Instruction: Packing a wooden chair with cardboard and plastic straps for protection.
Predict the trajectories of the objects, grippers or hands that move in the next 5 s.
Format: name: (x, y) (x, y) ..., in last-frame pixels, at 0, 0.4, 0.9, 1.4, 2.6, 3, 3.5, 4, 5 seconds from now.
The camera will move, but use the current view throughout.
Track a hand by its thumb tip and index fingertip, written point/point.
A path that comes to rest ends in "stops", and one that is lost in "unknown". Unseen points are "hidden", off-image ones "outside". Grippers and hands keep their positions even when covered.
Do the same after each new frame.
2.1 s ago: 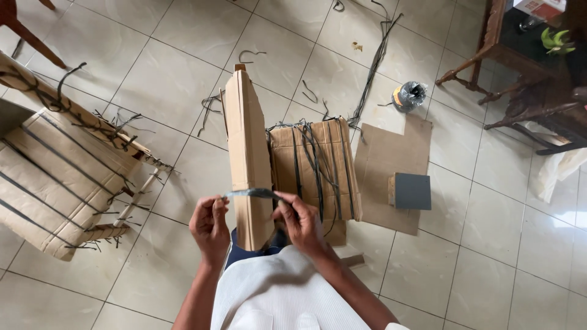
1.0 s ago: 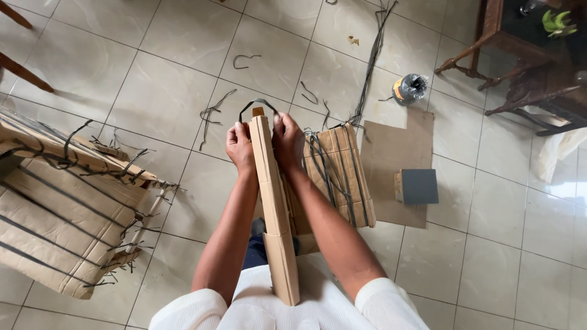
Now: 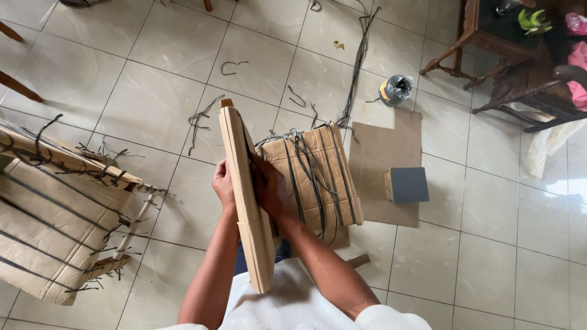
black plastic strap: (249, 151) (250, 163) (262, 190) (273, 219) (264, 293) (262, 295) (262, 302) (264, 300) (260, 304)
left hand: (227, 160)/(233, 159) (227, 194)/(234, 193) (237, 235)/(244, 231) (245, 264)/(251, 258) (263, 319)/(266, 320) (264, 324)/(266, 324) (255, 326)/(251, 314) (254, 312)/(255, 305) (259, 303)/(261, 302)
right hand: (255, 166)/(253, 152) (266, 206)/(260, 189) (282, 241)/(274, 220) (288, 268)/(284, 249) (266, 310)/(264, 311) (258, 314)/(256, 310) (262, 312)/(261, 312) (266, 315)/(270, 299) outside

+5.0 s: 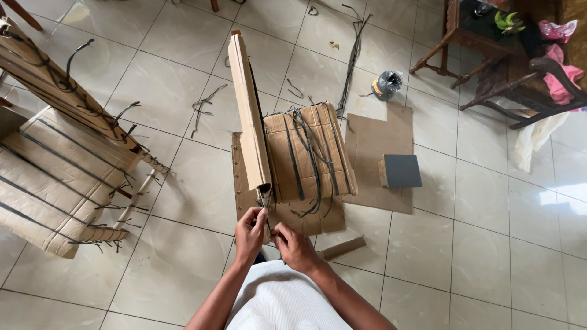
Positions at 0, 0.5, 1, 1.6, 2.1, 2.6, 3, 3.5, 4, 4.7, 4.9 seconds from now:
black plastic strap: (265, 209) (267, 212) (265, 205) (265, 200) (265, 203) (264, 201) (260, 205) (266, 196) (265, 194) stops
left hand: (264, 210)/(266, 214) (263, 210)/(265, 216) (265, 212)/(267, 217) (266, 213)/(267, 215) (265, 217)/(266, 214) (265, 220)/(265, 217) (248, 213)/(250, 216) (255, 197)/(261, 196) (258, 201)/(265, 202) (245, 193)/(240, 203) (236, 185)/(231, 198)
right hand: (276, 237)/(275, 234) (273, 246)/(277, 244) (287, 222)/(273, 209) (264, 204)/(271, 199) (269, 202)/(273, 199) (267, 205)/(266, 200) (265, 210)/(264, 202) (267, 204)/(268, 203) (264, 203)/(267, 205) (272, 197)/(274, 195) (283, 187)/(283, 186)

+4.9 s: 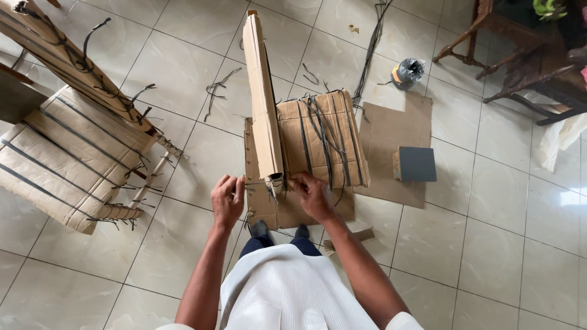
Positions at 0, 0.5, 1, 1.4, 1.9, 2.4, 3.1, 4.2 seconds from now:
left hand: (243, 177)/(237, 189) (222, 170)/(235, 176) (223, 149)/(236, 162) (217, 150)/(231, 157) (223, 169)/(233, 176) (254, 204)/(261, 206) (266, 208)/(261, 197) (270, 198)/(269, 194)
right hand: (290, 181)/(291, 180) (285, 196)/(291, 195) (286, 175)/(288, 189) (287, 181)/(287, 193) (279, 185)/(285, 180) (273, 187)/(276, 191) (270, 188)/(270, 190) (276, 190)/(274, 184)

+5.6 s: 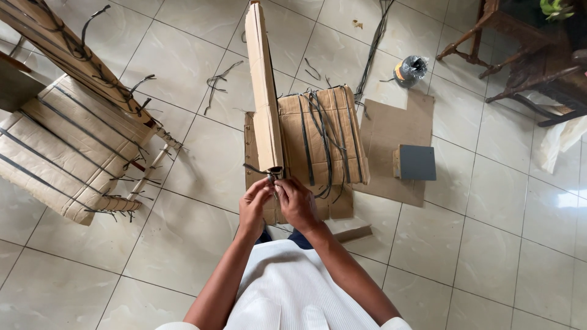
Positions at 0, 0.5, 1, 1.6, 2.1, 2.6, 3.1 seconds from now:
black plastic strap: (273, 178) (274, 179) (276, 176) (277, 177) (278, 175) (282, 176) (285, 175)
left hand: (267, 187)/(270, 180) (270, 184)/(267, 181) (272, 178)/(270, 179) (273, 181)/(272, 181) (273, 188)/(268, 186) (284, 180)/(288, 180) (281, 186)/(283, 194)
right hand: (278, 186)/(277, 181) (277, 186)/(282, 186) (286, 172)/(280, 176) (290, 174)/(285, 178) (319, 165)/(320, 152) (308, 191)/(307, 183) (310, 200)/(306, 198)

